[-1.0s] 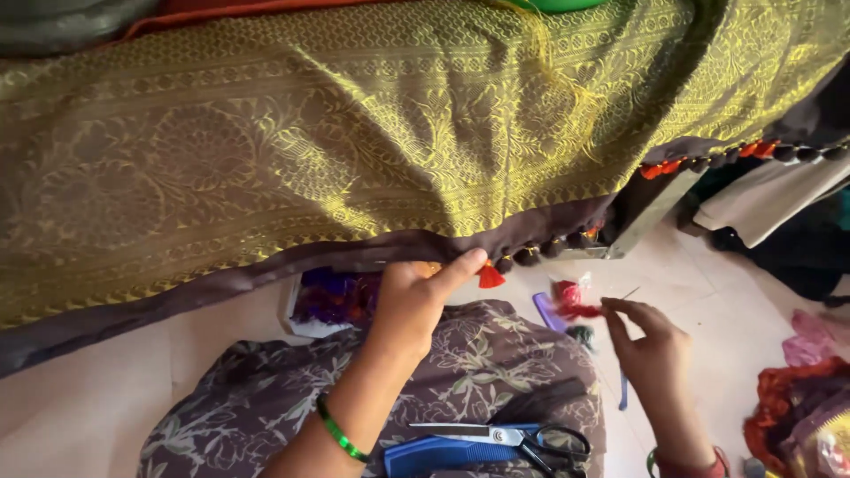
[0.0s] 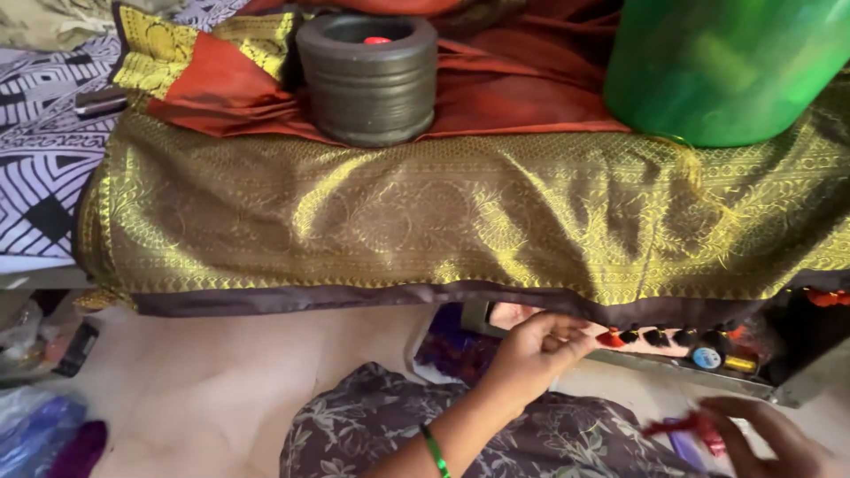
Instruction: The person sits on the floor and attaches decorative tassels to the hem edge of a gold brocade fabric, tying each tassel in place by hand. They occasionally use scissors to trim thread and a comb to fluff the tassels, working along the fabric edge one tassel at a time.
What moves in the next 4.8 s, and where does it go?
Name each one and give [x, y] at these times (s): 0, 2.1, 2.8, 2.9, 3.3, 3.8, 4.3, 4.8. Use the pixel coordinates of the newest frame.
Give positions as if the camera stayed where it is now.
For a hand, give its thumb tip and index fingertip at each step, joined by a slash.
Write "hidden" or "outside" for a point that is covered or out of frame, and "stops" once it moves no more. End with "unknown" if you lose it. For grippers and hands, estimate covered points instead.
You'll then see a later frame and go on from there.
gold brocade fabric: [531, 223] [513, 226] [487, 218] [487, 218] [487, 218] [487, 218] [487, 218] [528, 233]
dark grey stone mortar: [369, 80] [364, 61] [366, 69] [366, 70] [383, 86] [385, 86] [375, 110] [375, 110]
mobile phone: [104, 101] [104, 101] [119, 93] [119, 91] [105, 84] [97, 95] hidden hidden
red thread bunch on a needle: [675, 426] hidden hidden hidden hidden hidden [655, 438] outside
left hand: [589, 344]/[592, 333] [374, 173]/[352, 135] [126, 122]/[67, 105] [130, 119]/[68, 105] [34, 71]/[43, 82] unknown
right hand: [703, 416]/[704, 397] [366, 64]/[366, 17] [369, 65]/[372, 26] [369, 65]/[372, 26] [375, 73]/[388, 48] [376, 73]/[395, 51] [558, 376]/[553, 360] outside/[627, 461]

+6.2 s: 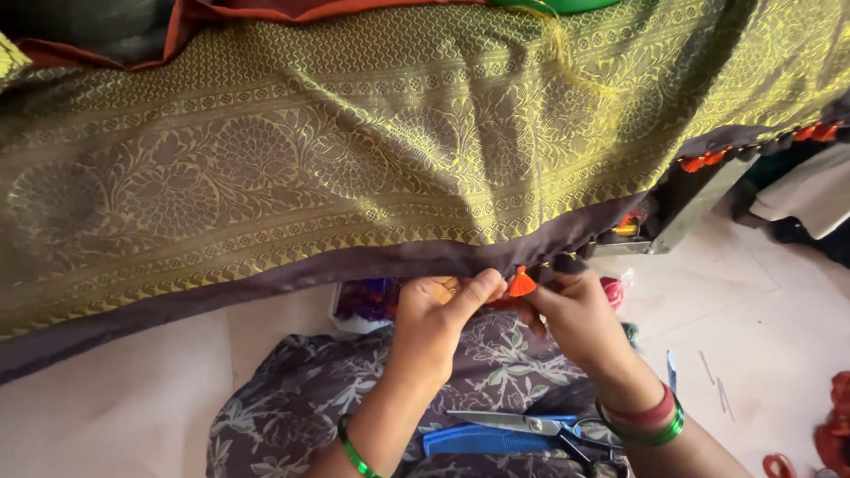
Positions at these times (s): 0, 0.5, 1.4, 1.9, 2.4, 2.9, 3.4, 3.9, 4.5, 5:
gold brocade fabric: [418, 146] [415, 152] [404, 146] [405, 143] [416, 151] [408, 150] [415, 150] [409, 148] [409, 150] [401, 148]
red thread bunch on a needle: [505, 301] [515, 306] [502, 297] [492, 290] [498, 296] [490, 297] [492, 301] [491, 302] [488, 299] [504, 290]
left hand: [490, 277]/[501, 285] [498, 291]/[501, 282] [493, 273]/[505, 295] [479, 260]/[503, 280] [487, 272]/[506, 293] [489, 251]/[489, 267] [496, 252]/[494, 288] [490, 267]/[508, 284] [481, 272]/[501, 287] [485, 273]/[512, 288]
right hand: [521, 287]/[512, 292] [527, 290]/[515, 292] [536, 266]/[544, 247] [529, 261]/[538, 261] [547, 234]/[553, 236] [524, 278]/[526, 272] [530, 281]/[524, 276] [513, 279]/[513, 271] [532, 254]/[544, 256] [549, 236]/[554, 234]

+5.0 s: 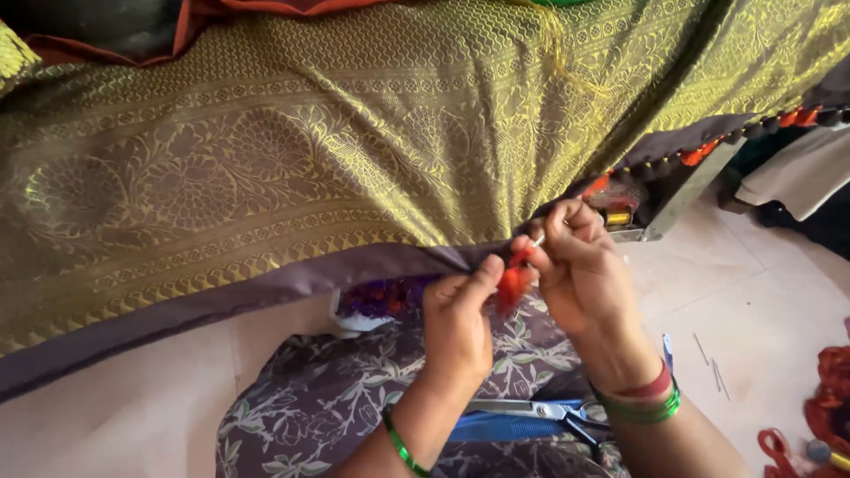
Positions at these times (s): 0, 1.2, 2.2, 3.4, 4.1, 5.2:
gold brocade fabric: [405, 139] [405, 134] [371, 126] stops
red thread bunch on a needle: [514, 279] [556, 241] hidden [457, 356] [411, 352] [403, 355]
blue comb: [507, 426] [507, 426] [507, 426] [508, 416] [507, 425] [577, 356]
black-handled scissors: [549, 410] [549, 410] [549, 410] [554, 445] [547, 443] [557, 449]
left hand: [494, 262]/[520, 277] [496, 278]/[497, 271] [538, 369]/[545, 360] [451, 347]/[454, 335] [380, 335]/[382, 325] [375, 339]/[375, 328]
right hand: [556, 224]/[560, 222] [675, 183]/[682, 179] [591, 359]/[593, 344] [555, 433]/[541, 394] [550, 437]/[540, 399] [634, 354]/[629, 343]

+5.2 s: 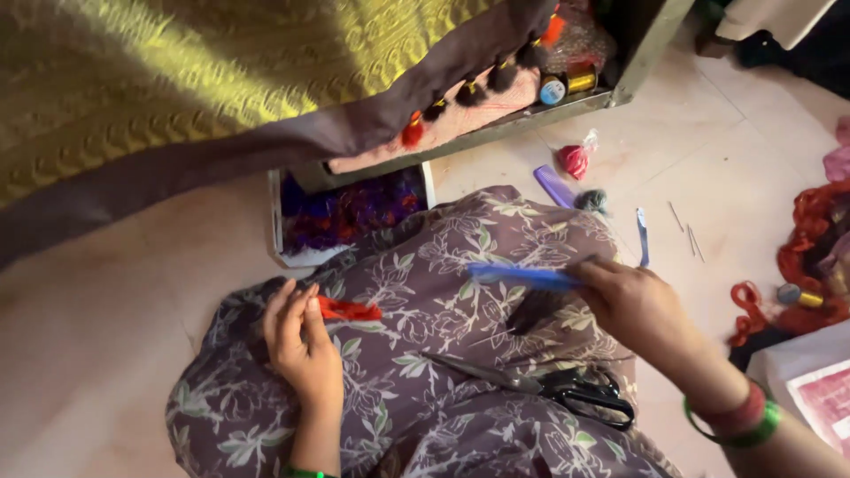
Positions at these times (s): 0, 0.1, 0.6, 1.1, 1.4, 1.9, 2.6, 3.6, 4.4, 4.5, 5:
red thread bunch on a needle: [348, 311] [347, 307] [459, 259] [588, 256] [585, 229] [568, 225] [581, 216] [575, 221] [577, 224] [581, 229] [542, 212]
blue comb: [545, 279] [595, 232] [555, 415] [652, 274] [673, 200] [603, 225] [594, 239] [605, 224] [638, 210] [617, 215] [683, 236]
left hand: [310, 299]/[310, 287] [312, 302]/[312, 288] [477, 303]/[488, 299] [539, 250]/[550, 257] [553, 232]/[561, 235] [560, 248]/[565, 250] [558, 247]/[561, 250] [552, 241]/[554, 244] [548, 243]/[550, 246] [550, 243]/[551, 246] [521, 213]/[529, 212]
right hand: [608, 267]/[602, 255] [653, 257]/[647, 247] [531, 328]/[513, 283] [634, 262]/[623, 264] [692, 229]/[679, 238] [638, 247]/[645, 226] [643, 244]/[641, 223] [649, 243]/[650, 229] [656, 248]/[650, 233] [656, 248]/[653, 234] [695, 251]/[701, 238]

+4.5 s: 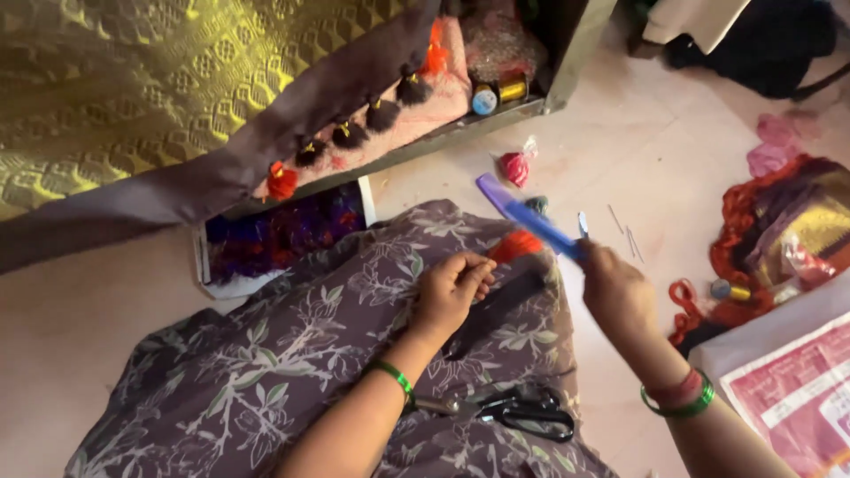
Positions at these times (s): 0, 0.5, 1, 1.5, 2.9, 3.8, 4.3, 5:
gold brocade fabric: [179, 80] [179, 80] [179, 80] [179, 80] [170, 93] [156, 83] [173, 86] [174, 78]
red thread bunch on a needle: [514, 247] [470, 237] [438, 291] [410, 289] [312, 302] [285, 259] [318, 271] [285, 173]
blue comb: [545, 231] [609, 245] [435, 419] stops
left hand: [485, 264]/[487, 267] [450, 241]/[458, 239] [427, 297]/[419, 294] [419, 305]/[418, 306] [300, 241]/[339, 276] [286, 228]/[333, 246] [293, 233]/[339, 245] [300, 236]/[340, 245]
right hand: [587, 258]/[582, 244] [623, 256]/[628, 241] [465, 310]/[449, 284] [428, 255]/[418, 256] [344, 253]/[330, 253] [324, 208]/[315, 202] [358, 144]/[367, 146] outside

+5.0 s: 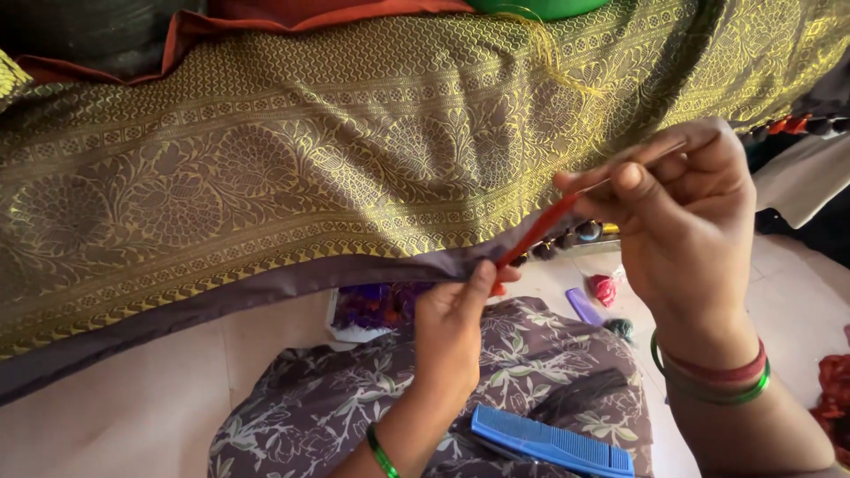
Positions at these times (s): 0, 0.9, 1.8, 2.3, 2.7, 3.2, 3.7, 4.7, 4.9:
gold brocade fabric: [405, 153] [389, 150] [397, 178] [405, 172] [395, 160] [402, 153] [391, 135] [393, 143] [391, 149]
red thread bunch on a needle: [534, 232] [480, 284] [498, 298] [488, 261] [483, 266] [485, 278] [475, 286] [479, 285] [488, 297]
blue comb: [552, 442] [552, 442] [552, 442] [535, 418] [534, 419] [567, 369] [578, 295] [561, 357] [508, 440]
left hand: [487, 271]/[505, 284] [477, 279]/[495, 281] [491, 258]/[497, 267] [487, 245]/[488, 239] [485, 240]/[486, 233] [491, 244]/[492, 256] [482, 244]/[491, 258] [483, 251]/[496, 270] [485, 272]/[500, 288]
right hand: [637, 158]/[649, 163] [531, 342]/[503, 335] [513, 305]/[513, 305] [582, 450]/[540, 428] [575, 452]/[535, 418] [589, 379]/[564, 352] [551, 305]/[525, 299] [534, 378]/[522, 376] [525, 442]/[496, 415]

